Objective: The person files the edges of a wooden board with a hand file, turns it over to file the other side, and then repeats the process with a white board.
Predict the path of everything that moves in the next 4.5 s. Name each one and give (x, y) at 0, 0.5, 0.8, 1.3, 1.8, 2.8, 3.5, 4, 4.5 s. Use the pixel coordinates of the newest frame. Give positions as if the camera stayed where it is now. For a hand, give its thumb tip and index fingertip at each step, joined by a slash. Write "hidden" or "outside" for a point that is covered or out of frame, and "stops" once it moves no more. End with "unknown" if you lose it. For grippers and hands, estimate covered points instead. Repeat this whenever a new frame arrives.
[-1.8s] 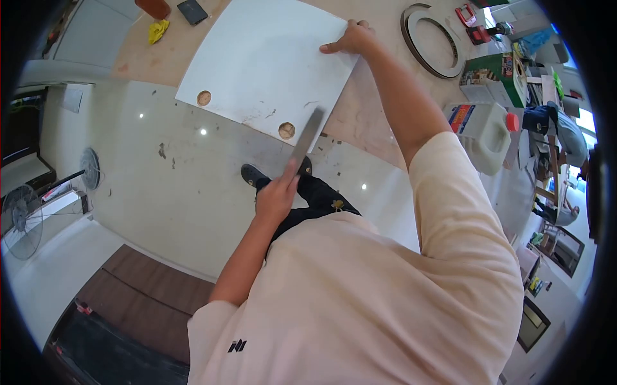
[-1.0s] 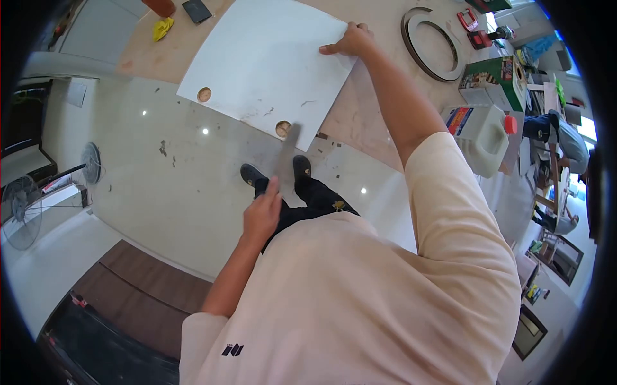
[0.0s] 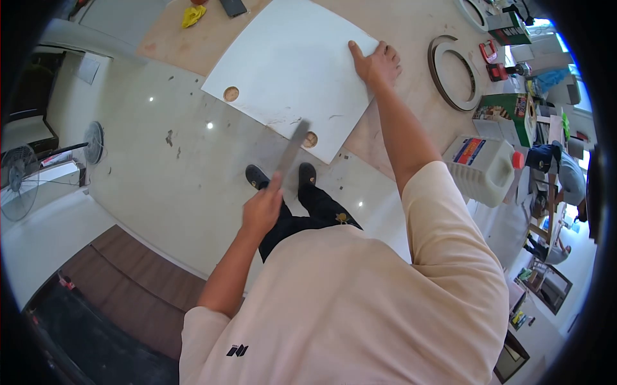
flat metal hand file with black and yellow handle: (286, 162) (309, 138) (273, 157) (292, 132) (300, 122) (261, 144) (263, 133) (272, 163) (284, 151)
left hand: (286, 188)/(283, 165) (298, 174)/(297, 151) (276, 185)/(271, 162) (282, 169)/(281, 145) (285, 159)/(285, 134) (260, 173)/(259, 149) (259, 166)/(257, 141) (273, 191)/(270, 169) (284, 179)/(281, 156)

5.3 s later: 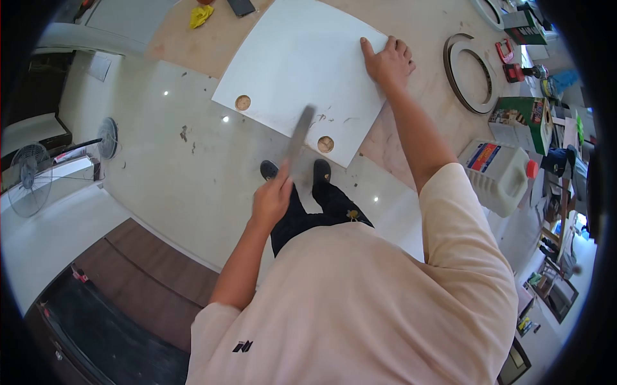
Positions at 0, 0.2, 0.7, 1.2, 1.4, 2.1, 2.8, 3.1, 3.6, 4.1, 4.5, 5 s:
flat metal hand file with black and yellow handle: (294, 147) (312, 131) (286, 147) (254, 186) (219, 209) (206, 174) (240, 179) (287, 183) (331, 159) (337, 149) (334, 145) (337, 143)
left hand: (293, 177)/(290, 155) (299, 167)/(296, 143) (286, 176)/(282, 153) (259, 211)/(244, 195) (231, 230)/(217, 219) (210, 197)/(201, 181) (244, 206)/(233, 186) (288, 212)/(275, 190) (319, 188)/(320, 167) (320, 182)/(323, 160) (318, 179)/(320, 156) (320, 175)/(323, 152)
right hand: (365, 43)/(395, 39) (364, 41)/(395, 37) (365, 41)/(395, 37) (331, 66)/(356, 46) (263, 120)/(278, 85) (305, 152)/(302, 126) (341, 169)/(342, 167) (389, 147)/(396, 133) (356, 103)/(372, 69) (359, 103)/(373, 72) (360, 102)/(373, 74) (359, 96)/(373, 76)

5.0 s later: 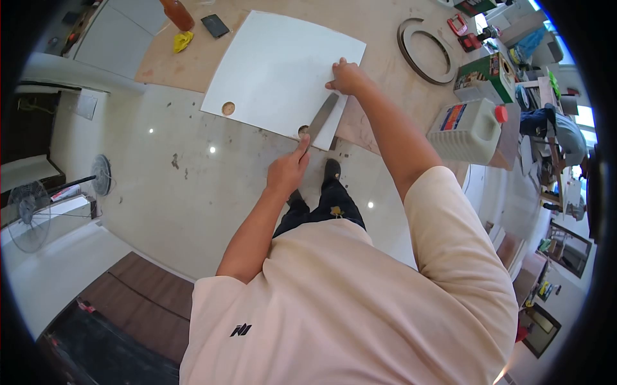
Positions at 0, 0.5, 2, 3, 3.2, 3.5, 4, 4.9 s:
flat metal hand file with black and yellow handle: (315, 129) (301, 136) (296, 176) (312, 143) (308, 147) (321, 126) (316, 137) (318, 154)
left hand: (305, 160)/(304, 139) (295, 165)/(292, 145) (296, 202)/(291, 182) (311, 171)/(308, 154) (306, 175)/(301, 157) (315, 158)/(312, 139) (310, 165)/(306, 147) (321, 182)/(313, 164)
right hand: (328, 88)/(337, 70) (328, 87)/(337, 70) (334, 84)/(335, 54) stops

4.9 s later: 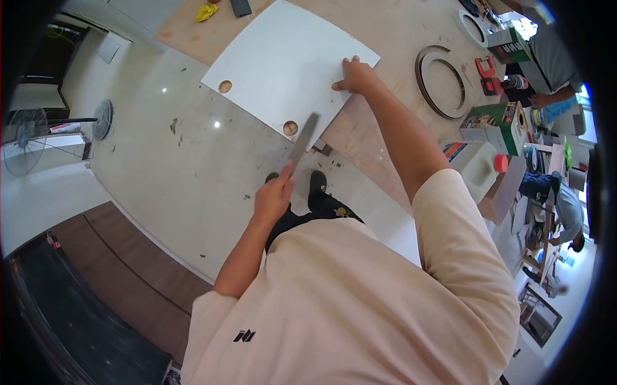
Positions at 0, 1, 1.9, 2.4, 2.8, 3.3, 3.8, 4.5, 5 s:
flat metal hand file with black and yellow handle: (297, 153) (297, 160) (308, 139) (319, 135) (317, 135) (297, 142) (280, 194) (197, 210) (182, 198)
left hand: (292, 181)/(289, 161) (300, 185)/(295, 168) (300, 169)/(300, 150) (303, 162)/(305, 143) (299, 162)/(303, 144) (287, 167)/(289, 147) (266, 212)/(272, 195) (199, 230)/(194, 219) (187, 216)/(176, 206)
right hand: (334, 88)/(347, 63) (333, 88)/(346, 66) (335, 87)/(347, 65) (336, 86)/(347, 62) (336, 87)/(347, 60) (337, 88)/(346, 61) (305, 124)/(324, 95) (263, 136)/(284, 104) (205, 145)/(199, 115)

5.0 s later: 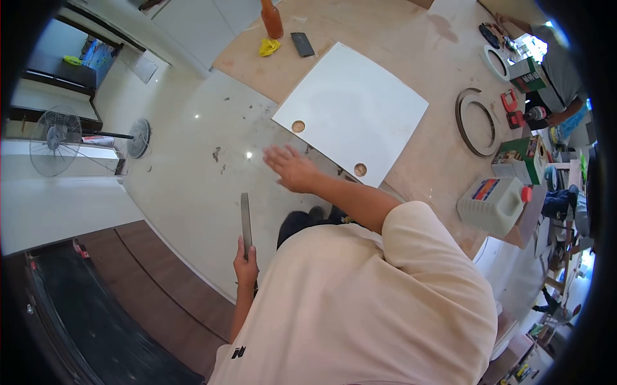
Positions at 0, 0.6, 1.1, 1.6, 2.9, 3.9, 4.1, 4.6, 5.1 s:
flat metal hand file with black and yellow handle: (247, 228) (206, 149) (211, 114) (239, 145) (256, 174) (281, 132) (279, 136) (271, 126) (302, 129)
left hand: (253, 246)/(240, 235) (205, 169)/(198, 153) (211, 130)/(209, 116) (243, 162)/(240, 155) (263, 190)/(250, 181) (283, 149)/(273, 135) (280, 152)/(270, 137) (275, 140)/(264, 126) (297, 150)/(293, 133)
right hand: (277, 180)/(272, 150) (276, 134)/(276, 113) (279, 128)/(284, 115) (280, 124)/(282, 113) (280, 129)/(279, 106) (352, 117)/(357, 98) stops

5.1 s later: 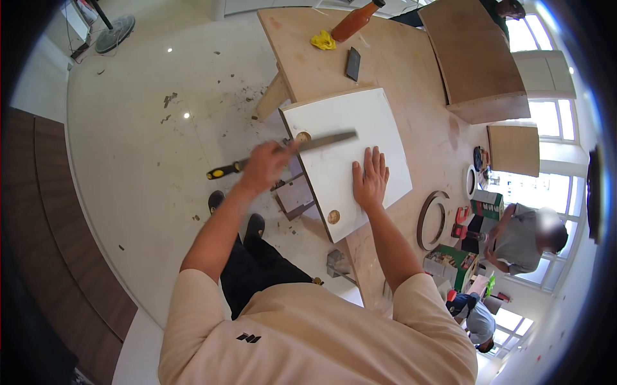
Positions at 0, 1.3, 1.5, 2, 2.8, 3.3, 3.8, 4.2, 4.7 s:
flat metal hand file with black and yellow handle: (308, 145) (333, 232) (335, 235) (335, 242) (325, 219) (304, 183) (281, 142) (277, 118) (284, 107)
left hand: (286, 162)/(298, 144) (310, 242)/(322, 230) (312, 244)/(324, 232) (314, 247)/(326, 238) (301, 222)/(315, 211) (289, 192)/(300, 177) (270, 164)/(279, 145) (264, 139)/(273, 120) (263, 122)/(273, 103)

